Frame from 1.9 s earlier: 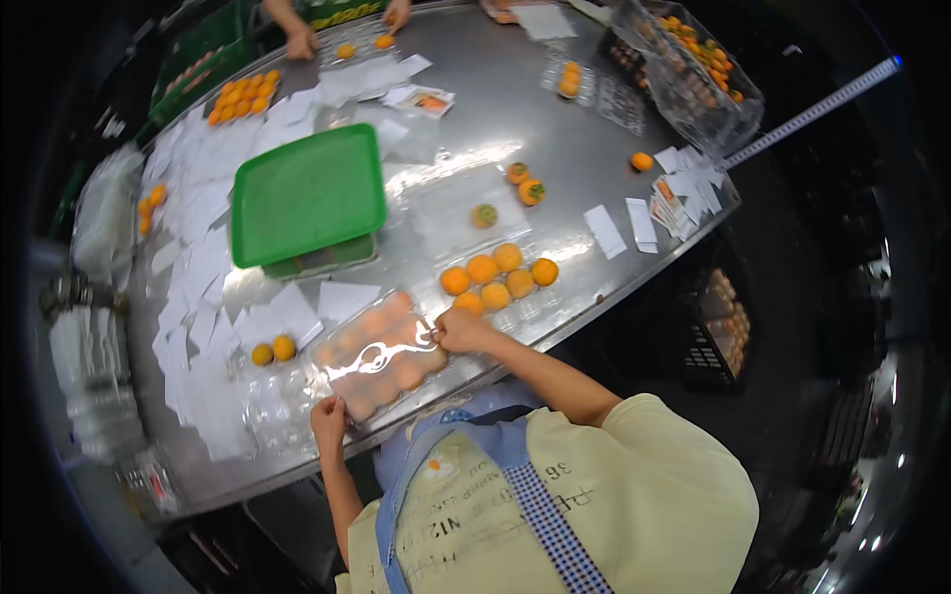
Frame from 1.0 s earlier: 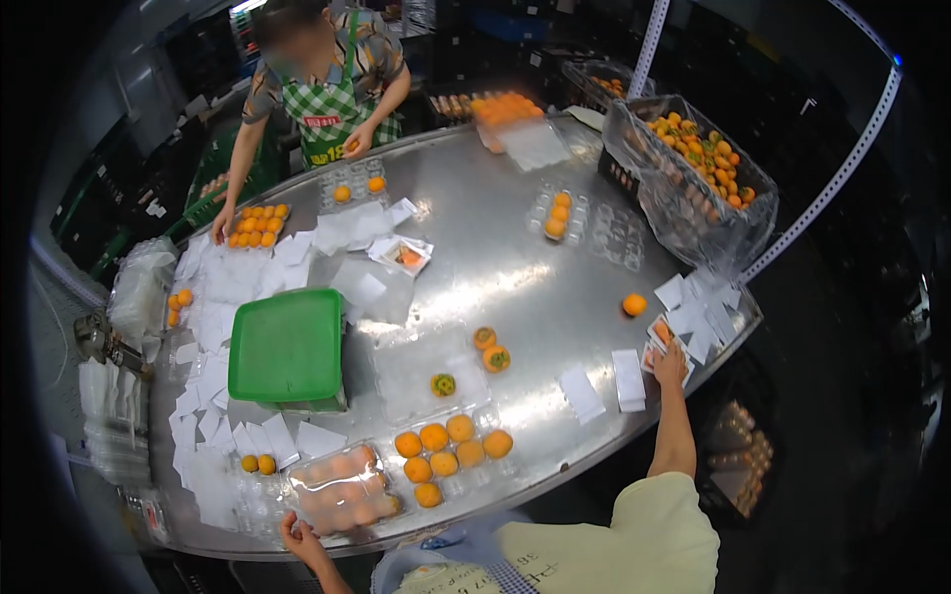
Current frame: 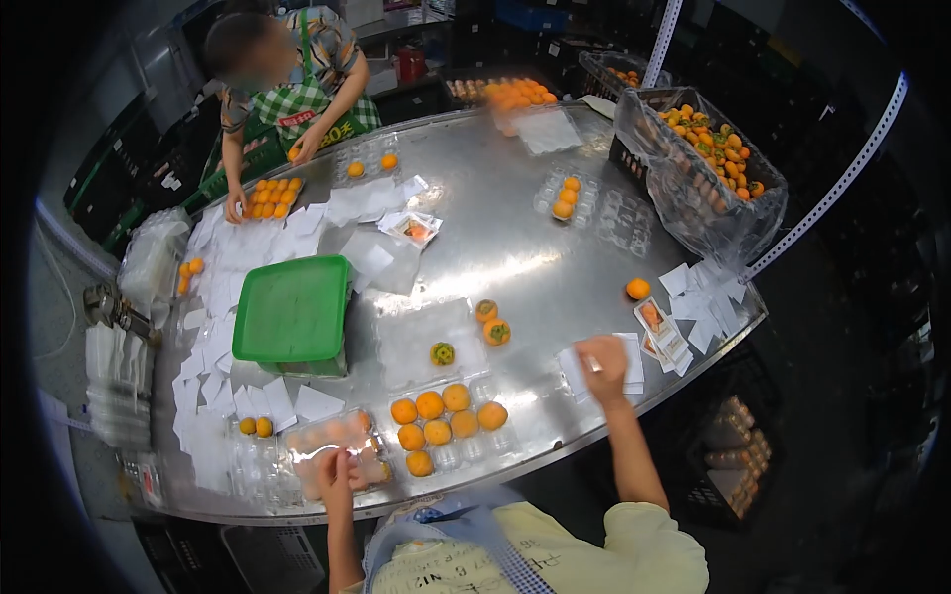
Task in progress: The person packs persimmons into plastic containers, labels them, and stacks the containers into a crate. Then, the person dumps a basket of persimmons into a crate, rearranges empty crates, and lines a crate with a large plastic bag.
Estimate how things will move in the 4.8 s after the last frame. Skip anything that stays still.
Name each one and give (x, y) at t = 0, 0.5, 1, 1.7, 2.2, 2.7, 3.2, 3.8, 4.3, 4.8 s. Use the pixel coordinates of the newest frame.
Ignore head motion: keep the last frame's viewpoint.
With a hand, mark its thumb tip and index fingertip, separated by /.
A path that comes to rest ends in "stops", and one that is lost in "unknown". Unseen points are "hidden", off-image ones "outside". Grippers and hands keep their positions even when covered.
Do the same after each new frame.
persimmon picture label: (594, 361) (318, 502) (253, 507) (248, 507) (250, 508) (250, 511) (252, 512) (258, 514) (250, 517) (241, 523)
white label backing paper: hidden hidden hidden hidden hidden hidden hidden hidden (303, 486) (238, 484)
left hand: (341, 455)/(345, 449) (318, 500)/(314, 481) (260, 512)/(261, 506) (239, 493)/(249, 507) (239, 490)/(251, 505) (235, 490)/(249, 506) (239, 490)/(252, 506) (243, 491)/(256, 505) (237, 485)/(251, 492) (195, 493)/(203, 490)
right hand: (582, 351)/(582, 350) (342, 497)/(327, 492) (260, 507)/(254, 503) (249, 504)/(244, 502) (251, 503)/(246, 502) (251, 503)/(245, 501) (249, 503)/(242, 500) (255, 504)/(246, 502) (248, 515)/(241, 513) (242, 507)/(239, 505)

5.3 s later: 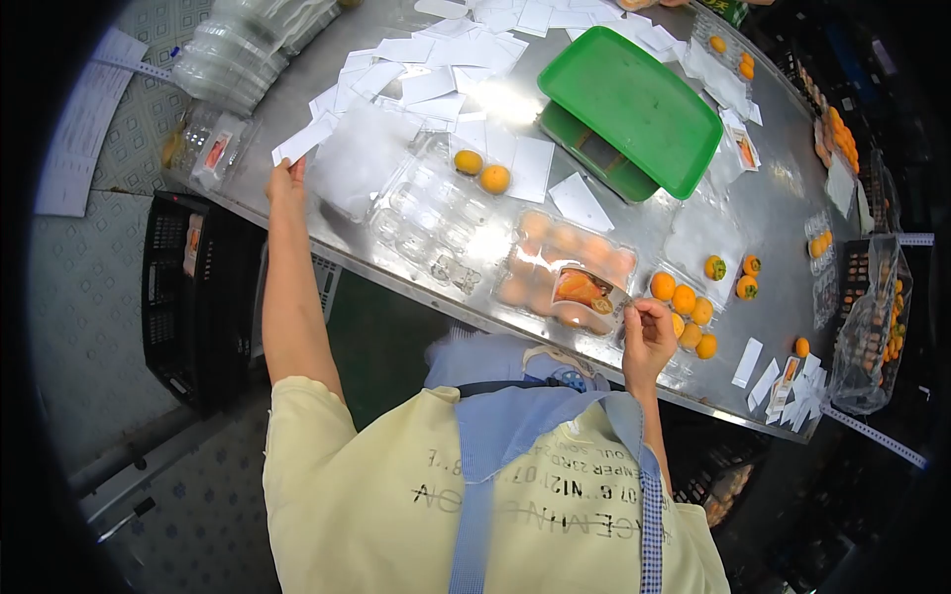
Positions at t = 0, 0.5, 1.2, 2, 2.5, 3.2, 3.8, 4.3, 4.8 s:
persimmon picture label: (588, 293) (603, 259) (602, 275) (613, 246) stops
left hand: (281, 154)/(285, 156) (525, 204)/(523, 203) (577, 269)/(567, 272) (592, 237)/(580, 238) stops
right hand: (627, 310)/(635, 304) (635, 268)/(637, 266) (632, 278)/(632, 278) (643, 252)/(645, 254) stops

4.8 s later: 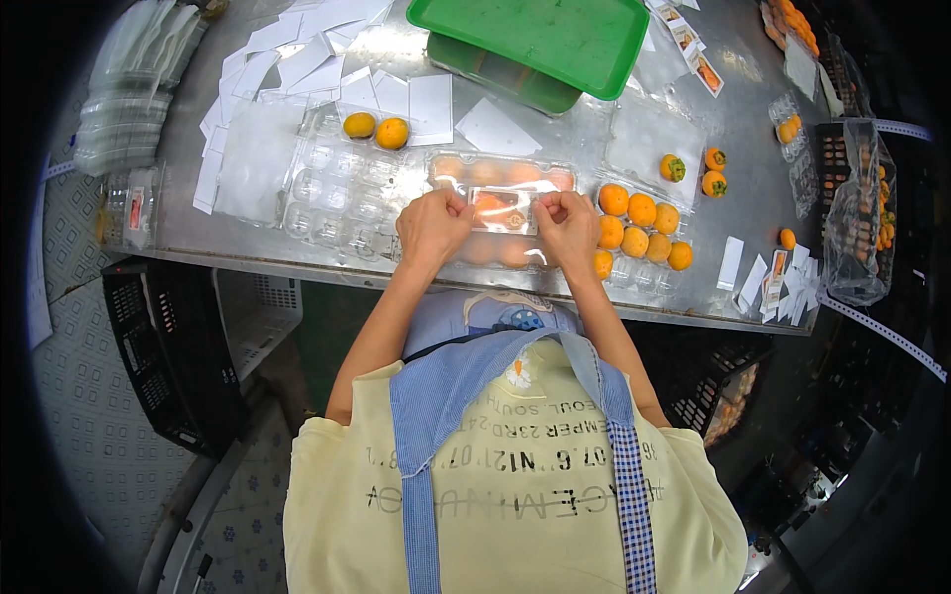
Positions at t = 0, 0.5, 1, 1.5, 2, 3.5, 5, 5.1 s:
closed clear container of persimmons: (501, 211) (501, 211) (512, 237) (471, 357) (235, 470) (112, 366) (122, 350) (122, 346)
closed clear container of persimmons: hidden hidden hidden (174, 302) (174, 302) (174, 302) (129, 319) (126, 321)
persimmon picture label: (502, 209) (496, 217) (517, 240) (471, 411) (214, 512) hidden hidden hidden
left hand: (470, 209)/(458, 212) (481, 198)/(475, 157) (467, 231)/(425, 196) (312, 533)/(322, 475) (221, 536)/(214, 525) (101, 389)/(98, 384) (107, 367)/(104, 366) (105, 369)/(102, 366)
right hand: (542, 205)/(548, 208) (510, 198)/(526, 162) (570, 229)/(581, 212) (527, 411)/(497, 379) (229, 514)/(230, 496) (95, 387)/(91, 388) (101, 362)/(99, 363) (102, 359)/(99, 360)

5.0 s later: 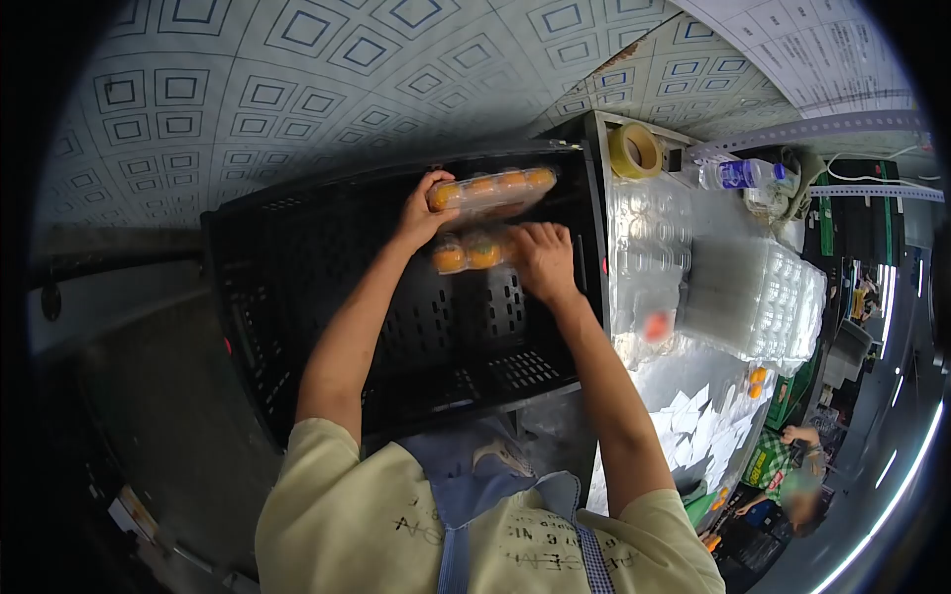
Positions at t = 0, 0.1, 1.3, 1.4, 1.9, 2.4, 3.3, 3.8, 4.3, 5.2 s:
closed clear container of persimmons: (483, 251) (484, 241) (526, 218) (526, 218) (526, 218) (526, 218) (526, 218) (526, 218) hidden hidden
closed clear container of persimmons: (492, 192) (496, 191) (526, 181) (526, 181) (526, 181) (526, 181) hidden hidden hidden hidden
pair of persimmons with green calyxes: (636, 563) (636, 563) (636, 563) (636, 563) (636, 563) (636, 563) (636, 563) (724, 521) (712, 531) (705, 550)
yellowish persimmon with green calyx: (700, 498) (700, 498) (700, 498) (700, 498) (700, 498) (700, 498) (700, 498) (700, 498) (700, 498) (697, 521)
left hand: (458, 212)/(451, 180) (458, 214)/(456, 177) (491, 213)/(439, 194) (536, 232)/(491, 200) (737, 446)/(742, 445) (706, 465)/(709, 464) (709, 510)/(715, 505) (697, 513)/(704, 504) (693, 524)/(701, 514) (689, 530)/(693, 523)
right hand: (521, 253)/(514, 229) (520, 237)/(512, 213) (584, 283)/(594, 257) (599, 296)/(607, 277) (693, 450)/(700, 445) (673, 493)/(676, 491) (688, 535)/(691, 533) (714, 520)/(721, 519) (706, 530)/(710, 526) (712, 530)/(712, 525)

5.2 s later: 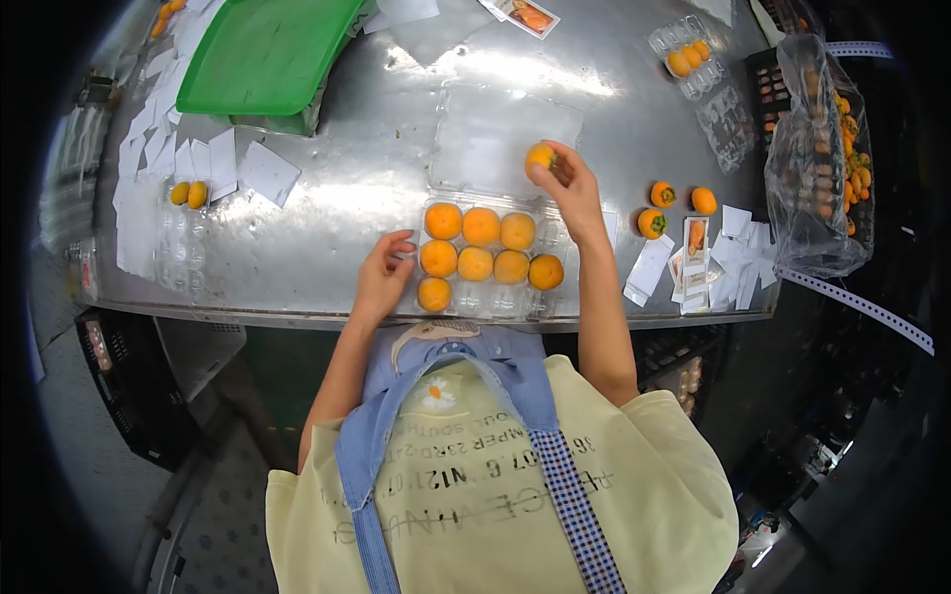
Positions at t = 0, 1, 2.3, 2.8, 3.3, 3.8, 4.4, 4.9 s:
yellowish persimmon with green calyx: (541, 157) (563, 209) hidden hidden hidden hidden hidden hidden
pale orange persimmon: (517, 232) (517, 232) (517, 232) (520, 222) (505, 254) (457, 260) (471, 269) (557, 230)
left hand: (409, 262)/(409, 234) (424, 244)/(427, 227) (418, 243)/(421, 235) (418, 247)/(418, 237) (482, 287)/(476, 229) (426, 253)/(461, 250) (469, 279)/(476, 254) (411, 246)/(415, 232)
right hand: (535, 168)/(544, 144) (592, 196)/(537, 201) (596, 212)/(596, 199) (519, 235)/(528, 205) (513, 265)/(509, 225) (494, 268)/(489, 234) (479, 300)/(477, 242) (565, 248)/(563, 212)

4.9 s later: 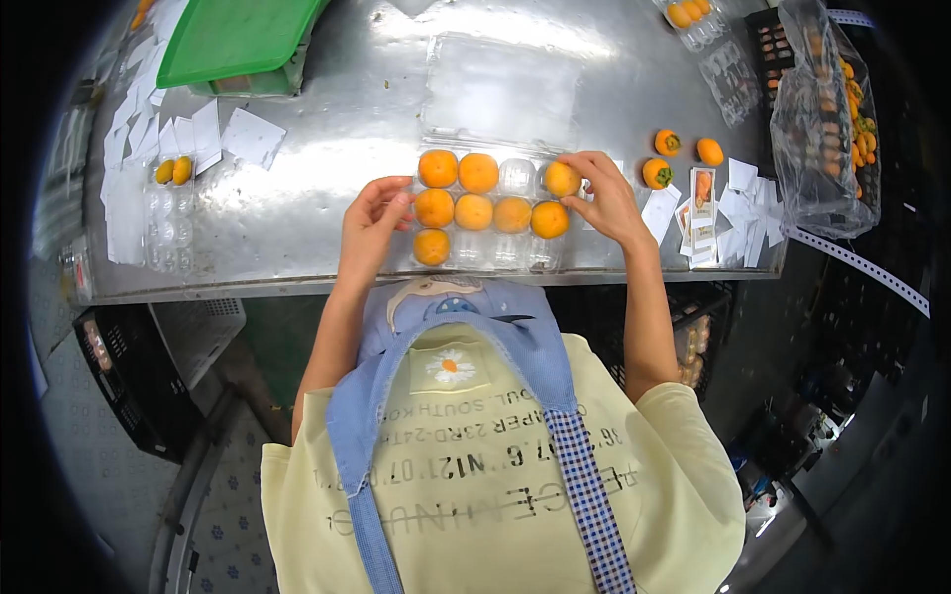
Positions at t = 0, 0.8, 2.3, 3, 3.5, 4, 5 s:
orange persimmon: (478, 172) (478, 172) (478, 172) (480, 176) (768, 91) hidden hidden
left hand: (406, 195)/(409, 182) (411, 206)/(413, 191) (413, 207)/(416, 194) (406, 206)/(408, 193) (411, 191)/(413, 181) (405, 210)/(405, 196) (412, 208)/(413, 206)
right hand: (570, 198)/(567, 160) (571, 198)/(556, 163) (562, 203)/(555, 169) (486, 192)/(490, 156) (791, 114)/(775, 95) (524, 135)/(525, 110) (440, 174)/(451, 147)

